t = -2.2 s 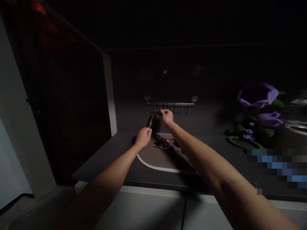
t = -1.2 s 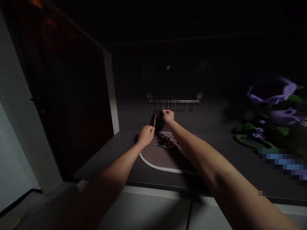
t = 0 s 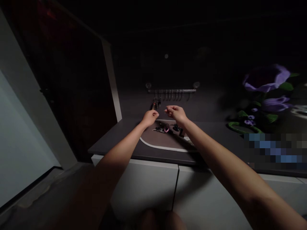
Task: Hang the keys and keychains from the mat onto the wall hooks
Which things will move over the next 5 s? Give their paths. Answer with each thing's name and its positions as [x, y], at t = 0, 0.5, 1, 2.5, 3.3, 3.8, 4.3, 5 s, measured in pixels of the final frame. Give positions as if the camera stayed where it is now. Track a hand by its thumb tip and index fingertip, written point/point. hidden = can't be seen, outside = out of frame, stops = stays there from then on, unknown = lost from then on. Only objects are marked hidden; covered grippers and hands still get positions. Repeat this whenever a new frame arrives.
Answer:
black-headed keys on a ring: hidden [160, 127] [160, 127] [160, 124] [161, 124] [163, 116] [162, 102] [162, 104]
left hand: [158, 115]/[159, 116] [159, 124]/[161, 124] [158, 126]/[159, 127] [159, 118]/[159, 118] [163, 118]/[161, 119] [159, 115]/[159, 118] [155, 119]/[156, 121] [154, 117]/[155, 120]
right hand: [167, 107]/[166, 108] [164, 123]/[161, 123] [162, 126]/[160, 125] [163, 122]/[161, 119] [162, 120]/[162, 121] [165, 113]/[165, 115] [163, 97]/[164, 99] [164, 98]/[163, 99]

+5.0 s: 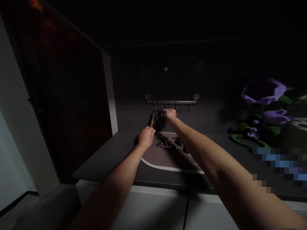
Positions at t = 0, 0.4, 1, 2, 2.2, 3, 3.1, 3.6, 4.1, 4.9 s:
slim key on a small ring: hidden hidden hidden [163, 142] [163, 142] [159, 141] [160, 141] [160, 139] [162, 137] [167, 121]
left hand: [154, 130]/[155, 133] [154, 130]/[155, 133] [157, 132]/[157, 133] [159, 143]/[161, 141] [160, 144]/[162, 143] [159, 134]/[158, 135] [159, 134]/[158, 134] [159, 131]/[159, 132] [162, 130]/[160, 131] [159, 124]/[159, 127]
right hand: [163, 109]/[162, 110] [163, 111]/[163, 112] [163, 113]/[163, 112] [167, 142]/[163, 140] [167, 143]/[163, 143] [163, 139]/[160, 138] [162, 138]/[160, 136] [161, 136]/[160, 136] [163, 133]/[162, 134] [168, 117]/[168, 118]

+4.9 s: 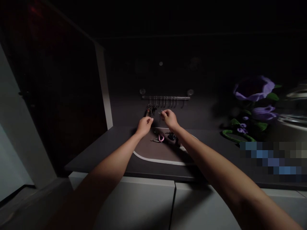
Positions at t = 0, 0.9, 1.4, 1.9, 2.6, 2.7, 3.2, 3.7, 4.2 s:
slim key on a small ring: [160, 116] [161, 108] [161, 109] stops
left hand: [153, 119]/[153, 122] [154, 124]/[154, 126] [154, 124]/[154, 126] [154, 124]/[154, 126] [154, 130]/[156, 129] [154, 131]/[156, 130] [155, 134]/[157, 133] [154, 132]/[154, 134] [152, 128]/[153, 130]
right hand: [162, 112]/[162, 114] [162, 104]/[160, 105] [162, 106]/[160, 108] [161, 108]/[159, 109] [161, 115]/[161, 114] [161, 120]/[159, 119] [164, 132]/[161, 131] stops

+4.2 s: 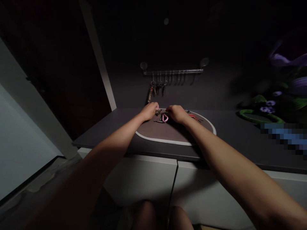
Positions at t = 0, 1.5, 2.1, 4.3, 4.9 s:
silver keys on a ring: [158, 112] [161, 110] [169, 105] [169, 89] [169, 89]
left hand: [156, 108]/[158, 111] [160, 100]/[162, 100] [162, 102]/[164, 100] [160, 106]/[163, 106] [163, 110]/[166, 110]
right hand: [169, 112]/[165, 111] [163, 104]/[162, 105] [171, 100]/[171, 102] [172, 87]/[172, 86] [172, 107]/[170, 104]

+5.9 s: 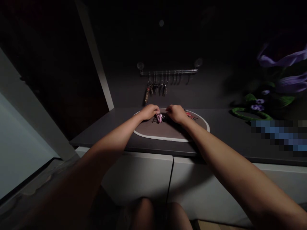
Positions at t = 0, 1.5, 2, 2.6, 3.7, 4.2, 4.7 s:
keychain with pink loop strap: [159, 118] [155, 110] [158, 112] [162, 111] [166, 90] [166, 92] [166, 92]
left hand: [159, 112]/[159, 114] [158, 96]/[159, 98] [161, 98]/[161, 99] [163, 100]/[164, 101] [159, 103]/[160, 105] stops
right hand: [169, 112]/[166, 111] [164, 102]/[162, 101] [163, 101]/[164, 103] [169, 98]/[169, 101] [173, 78]/[171, 81] [172, 81]/[171, 84] [173, 82]/[171, 84]

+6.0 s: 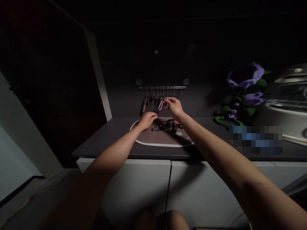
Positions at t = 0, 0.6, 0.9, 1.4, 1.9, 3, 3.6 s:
key ring with small metal tag: [155, 128] [155, 128] [156, 128] [156, 124] [156, 122] [159, 122] [160, 122]
left hand: [157, 117]/[158, 117] [159, 124]/[162, 124] [158, 123]/[158, 124] [156, 117]/[155, 119] [155, 113]/[154, 115] [157, 112]/[156, 113] [157, 111]/[156, 111]
right hand: [165, 99]/[164, 99] [163, 122]/[160, 122] [164, 123]/[161, 122] [163, 120]/[160, 119] [159, 120]/[158, 119] [160, 117]/[161, 116] [162, 116]/[161, 116]

